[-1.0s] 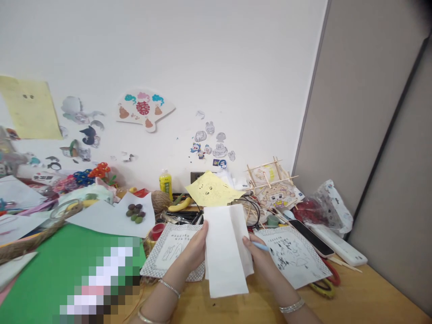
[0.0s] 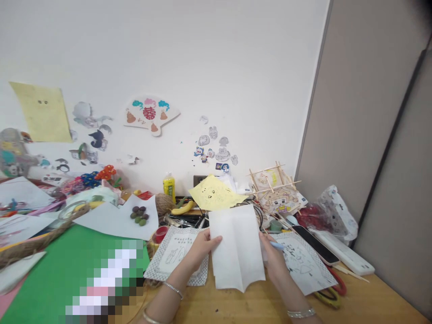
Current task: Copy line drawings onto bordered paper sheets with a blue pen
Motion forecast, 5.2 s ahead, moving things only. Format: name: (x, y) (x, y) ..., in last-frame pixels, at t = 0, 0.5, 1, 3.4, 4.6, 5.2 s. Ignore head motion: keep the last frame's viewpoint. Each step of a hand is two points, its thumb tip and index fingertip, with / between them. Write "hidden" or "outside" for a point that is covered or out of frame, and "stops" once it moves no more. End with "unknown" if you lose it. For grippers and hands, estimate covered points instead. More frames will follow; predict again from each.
light blue pen: (276, 245) (287, 235) (321, 241) (237, 271) (237, 274) (237, 276)
creased white paper sheet: (236, 248) (256, 293) (247, 295) (234, 268) (225, 278) (225, 278)
creased white paper sheet: (236, 247) (263, 249) (288, 242) (296, 247) stops
bordered sheet with mountain drawing: (175, 254) (175, 254) (175, 254) (175, 254) (183, 224) (185, 225)
bordered sheet with boat drawing: hidden hidden hidden hidden (187, 247) (183, 234)
left hand: (225, 237)/(224, 234) (242, 252)/(242, 256) (228, 268)/(235, 251) (219, 282)/(221, 274) (171, 220)/(163, 236) (174, 219)/(168, 232)
right hand: (259, 232)/(257, 238) (270, 223)/(272, 232) (314, 234)/(313, 242) (233, 268)/(226, 266) (233, 269)/(229, 271) (234, 270)/(229, 272)

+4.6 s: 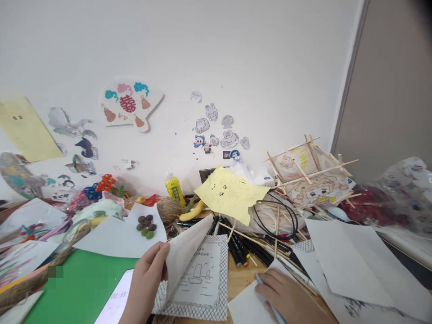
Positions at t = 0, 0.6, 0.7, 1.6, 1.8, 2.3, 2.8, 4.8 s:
light blue pen: (271, 301) (272, 303) (272, 302) (271, 303) (271, 303) (271, 301) (271, 301) (288, 322)
creased white paper sheet: (255, 304) (255, 304) (255, 304) (255, 304) (255, 304) (255, 304) (255, 304) outside
bordered sheet with mountain drawing: (184, 252) (188, 252) (187, 252) (190, 257) (189, 257) (190, 258) (188, 263) (193, 276)
bordered sheet with boat drawing: (197, 277) (190, 258) (190, 259) (193, 265) (193, 266) (193, 265) (196, 269) hidden
left hand: (170, 244)/(163, 265) (174, 241)/(171, 257) (174, 240)/(170, 258) (184, 246)/(176, 268) (185, 248)/(178, 272) (188, 249)/(180, 271) (185, 269)/(179, 279) unknown
right hand: (263, 293)/(259, 295) (265, 294)/(259, 296) (265, 294)/(259, 296) (266, 307)/(256, 297) (263, 306)/(256, 296) (262, 315)/(258, 300) (261, 312)/(258, 298) (266, 299)/(256, 293)

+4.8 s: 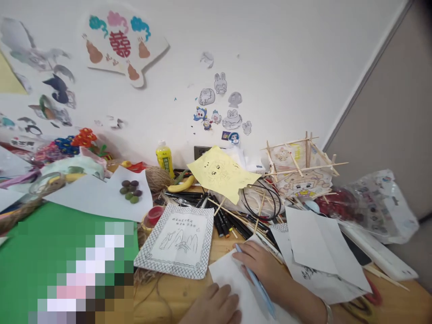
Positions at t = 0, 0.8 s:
light blue pen: (256, 281) (261, 265)
creased white paper sheet: (244, 286) (253, 290)
right hand: (241, 263)/(233, 259) (230, 265)/(244, 277)

